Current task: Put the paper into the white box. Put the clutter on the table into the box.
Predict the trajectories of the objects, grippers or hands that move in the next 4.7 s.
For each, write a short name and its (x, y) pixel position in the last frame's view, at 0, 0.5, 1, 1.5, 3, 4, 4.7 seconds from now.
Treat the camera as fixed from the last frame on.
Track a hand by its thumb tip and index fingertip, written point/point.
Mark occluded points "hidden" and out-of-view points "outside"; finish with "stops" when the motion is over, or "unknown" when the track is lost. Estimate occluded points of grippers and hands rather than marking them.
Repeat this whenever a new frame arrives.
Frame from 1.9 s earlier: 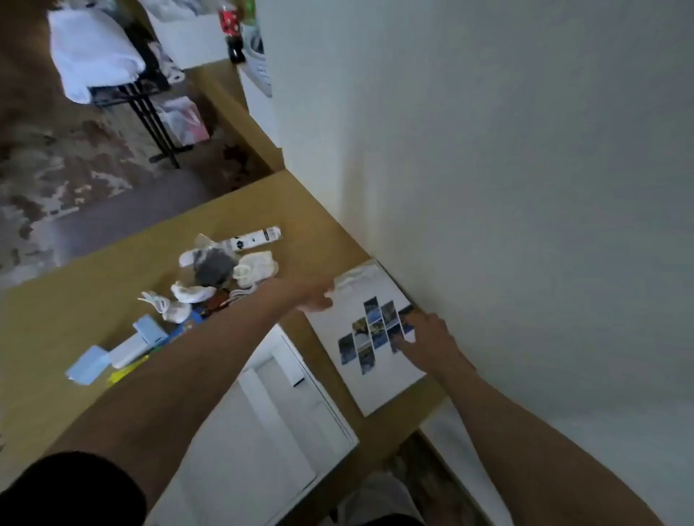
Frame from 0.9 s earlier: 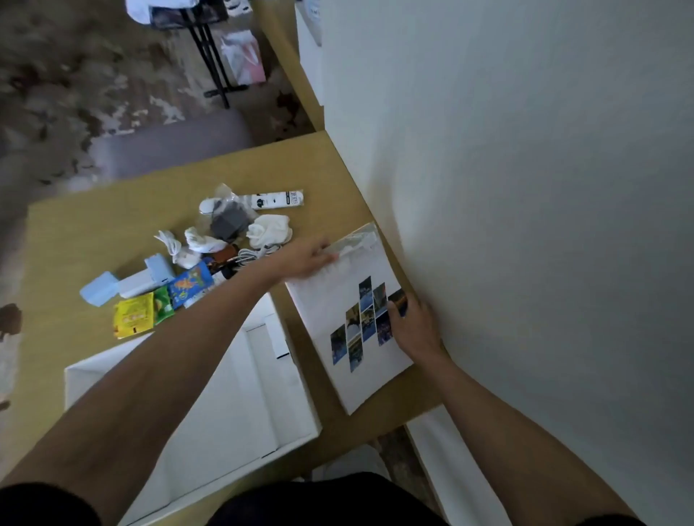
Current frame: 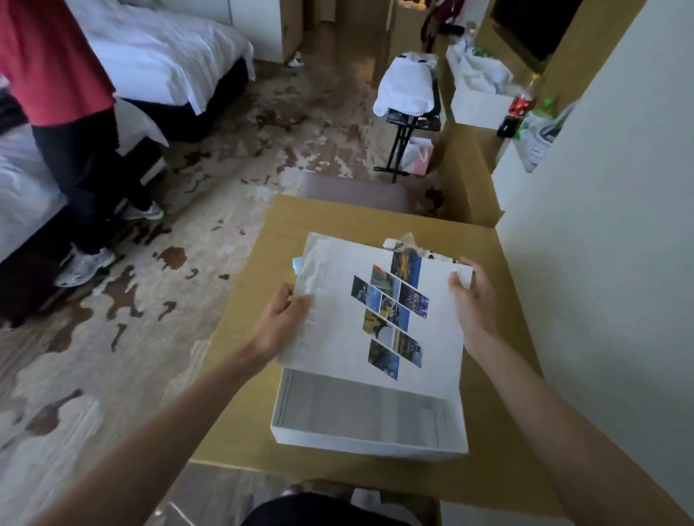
white paper with photo collage: (380, 314) (372, 368) (373, 382) (369, 387) stops
yellow tea packets: (319, 289) (319, 289) (319, 289) (319, 289) (326, 296) (330, 305) (311, 414)
green pen: hidden hidden hidden hidden (360, 312) (373, 289) (330, 382)
left hand: (308, 297)/(305, 302) (318, 325)/(318, 298) (319, 334)/(329, 311) (317, 342)/(340, 324) (320, 307)/(322, 285) (323, 293)/(324, 300) (292, 355)/(286, 332)
right hand: (451, 270)/(458, 261) (436, 316)/(428, 304) (429, 345)/(426, 332) (401, 365)/(392, 335) (367, 310)/(369, 308) (358, 298)/(357, 295) (322, 397)/(324, 384)

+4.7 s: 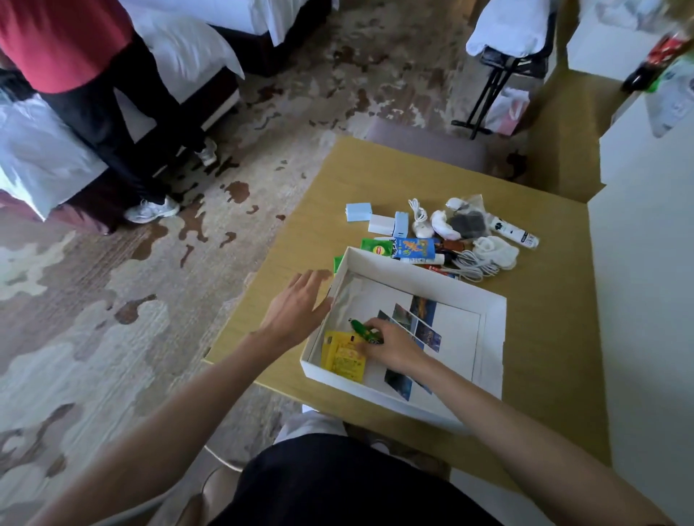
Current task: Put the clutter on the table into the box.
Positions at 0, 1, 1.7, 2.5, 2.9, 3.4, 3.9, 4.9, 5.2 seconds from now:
green pen: (364, 331) (424, 301) stops
green Lipton tea packet: (338, 264) (338, 264) (354, 270) (346, 228) (351, 300) (343, 355) (339, 356) hidden hidden
green Lipton tea packet: (376, 248) (376, 248) (373, 248) (382, 226) (364, 296) (345, 351) (340, 364) stops
small light blue box: (359, 212) (359, 212) (359, 212) (359, 212) (359, 212) (359, 212) (359, 212) (363, 212) (365, 188)
blue snack packet: (414, 248) (414, 248) (414, 248) (414, 248) (414, 248) (414, 248) (414, 248) (421, 211) (423, 198)
left hand: (330, 297)/(329, 274) (336, 259)/(337, 249) (347, 271)/(349, 253) (336, 214)/(343, 212) (347, 280)/(354, 277) (326, 300)/(352, 297) (316, 265)/(338, 257) (358, 217)/(356, 204) (367, 197)/(360, 181)
right hand: (354, 343)/(358, 332) (404, 290)/(395, 280) (376, 253)/(377, 240) (385, 223)/(387, 218) (361, 296)/(371, 288) (345, 354)/(351, 343) (372, 302)/(365, 286) (409, 232)/(406, 236) (429, 203)/(421, 205)

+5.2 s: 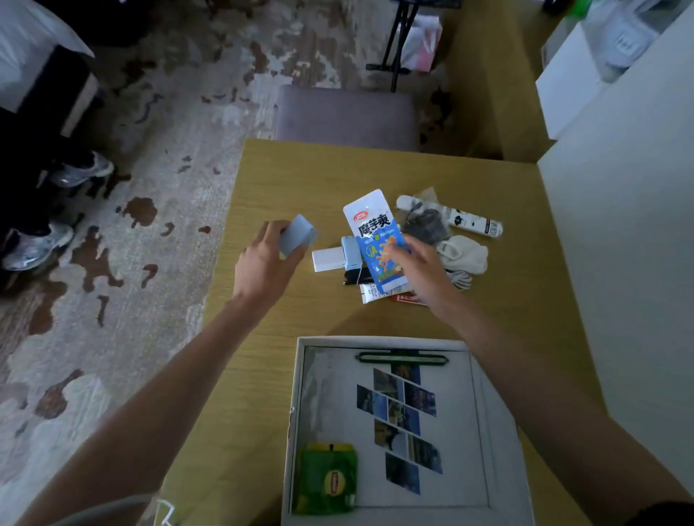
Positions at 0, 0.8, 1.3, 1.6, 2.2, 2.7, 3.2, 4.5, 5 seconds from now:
small light blue box: (296, 234) (409, 465) (402, 490) (385, 493) stops
blue snack packet: (375, 236) (450, 411) (430, 421) (415, 416) (347, 416) stops
small white box: (327, 259) (327, 259) (327, 259) (327, 259) (327, 259) (327, 259) (330, 259) (398, 359) (434, 464)
small light blue box: (350, 252) (350, 252) (350, 252) (350, 252) (350, 252) (350, 252) (350, 252) (448, 347) (471, 431)
left hand: (303, 247)/(287, 226) (414, 487)/(404, 447) (392, 499)/(395, 472) (373, 454)/(382, 441) (292, 398)/(292, 375) (272, 346)/(282, 341) (318, 274)/(315, 250) (409, 387)/(397, 348) (443, 490)/(434, 450)
right hand: (385, 244)/(376, 248) (461, 411)/(473, 420) (446, 425)/(438, 416) (428, 421)/(418, 406) (354, 414)/(343, 385) (368, 363)/(353, 353) (378, 287)/(374, 269) (445, 360)/(440, 323) (470, 451)/(463, 417)

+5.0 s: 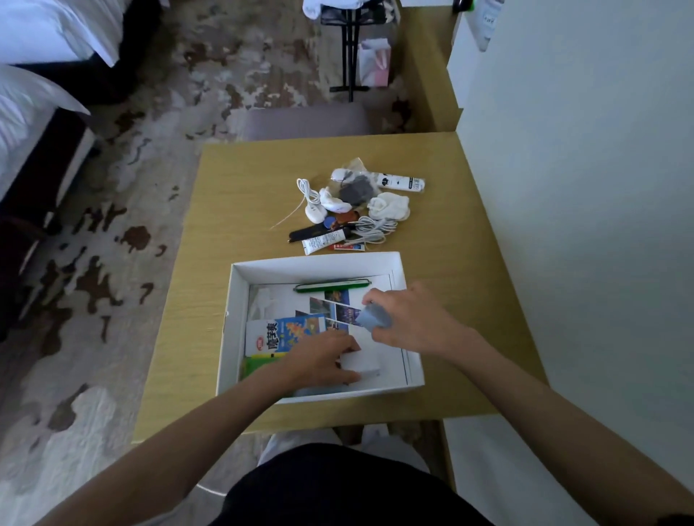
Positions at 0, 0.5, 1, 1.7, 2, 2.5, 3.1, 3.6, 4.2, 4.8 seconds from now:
small white box: (360, 361) (349, 377) stops
small light blue box: (374, 317) (379, 356) (379, 372) (378, 377) (378, 378) (389, 378) stops
thin black pen: (306, 237) (306, 237) (306, 237) (306, 237) (306, 237) (306, 237) (303, 233) (320, 242) (302, 224) (298, 296)
white tube with black cap: (324, 241) (324, 241) (324, 241) (324, 241) (324, 241) (324, 241) (319, 249) (326, 257) (345, 196) (348, 273)
left hand: (361, 373)/(359, 349) (342, 384)/(349, 365) (331, 379)/(344, 365) (330, 373)/(334, 368) (329, 368)/(335, 367) (275, 262)/(288, 264) (282, 222)/(290, 223) (312, 240)/(308, 239) (279, 229)/(278, 229) (265, 319)/(270, 298)
right hand: (370, 329)/(366, 306) (384, 362)/(367, 338) (380, 369)/(369, 357) (382, 378)/(366, 363) (382, 376)/(374, 367) (330, 259)/(319, 258) (334, 242)/(326, 232) (334, 247)/(330, 238) (343, 208)/(344, 198) (344, 286)/(340, 273)

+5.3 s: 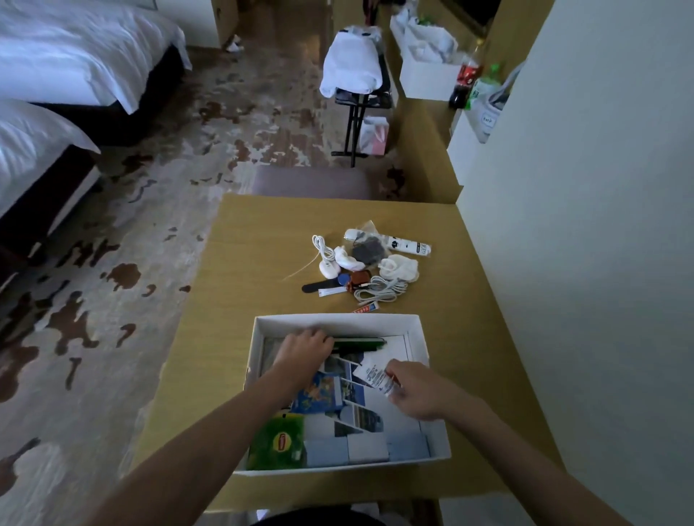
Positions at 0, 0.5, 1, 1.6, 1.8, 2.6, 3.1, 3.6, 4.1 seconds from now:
thin black pen: (354, 348) (366, 350) (374, 350) (368, 349) stops
white tube with black cap: (375, 379) (373, 384) (364, 386) (357, 353) stops
red mini toothpaste tube: (365, 308) (365, 308) (365, 308) (365, 308) (365, 308) (354, 311) (383, 258) (315, 327) (298, 345)
white mini toothpaste tube: (333, 291) (333, 291) (333, 291) (333, 291) (333, 291) (339, 288) (338, 283) (270, 327) (293, 366)
left hand: (311, 366)/(326, 340) (321, 347)/(336, 327) (334, 349)/(342, 332) (278, 325)/(280, 321) (289, 299)/(294, 294) (328, 292)/(330, 285) (331, 283)/(327, 277) (261, 338)/(261, 329) (280, 385)/(282, 369)
right hand: (386, 388)/(382, 375) (388, 392)/(382, 377) (381, 398)/(375, 374) (361, 333)/(357, 324) (363, 300)/(360, 293) (353, 309)/(357, 307) (383, 254)/(382, 255) (314, 331)/(310, 331) (319, 360)/(306, 342)

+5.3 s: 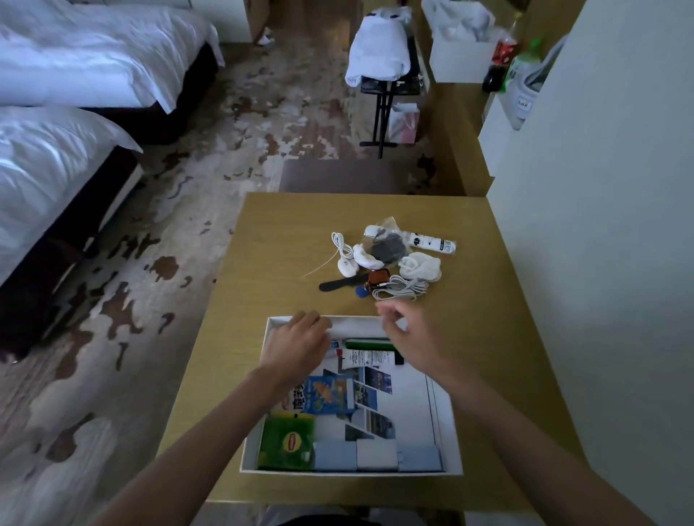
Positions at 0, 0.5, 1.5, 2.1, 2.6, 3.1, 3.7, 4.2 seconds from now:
black comb: (343, 282) (350, 280) (357, 288) (328, 336) (350, 372) (351, 373) (332, 372) (332, 372)
keys with brown and blue fobs: (376, 280) (376, 280) (386, 254) (379, 320) (386, 381) (380, 381) (391, 380) (391, 380)
left hand: (328, 331)/(328, 326) (329, 286)/(331, 278) (336, 287)/(331, 284) (287, 352)/(294, 343) (327, 386)/(333, 361) (323, 386)/(337, 357) (339, 312)/(345, 311) (376, 298)/(371, 287)
right hand: (382, 317)/(374, 306) (384, 284)/(382, 276) (392, 247)/(383, 251) (369, 302)/(366, 309) (368, 363)/(369, 374) (379, 392)/(380, 389) (409, 300)/(399, 296) (416, 296)/(405, 280)

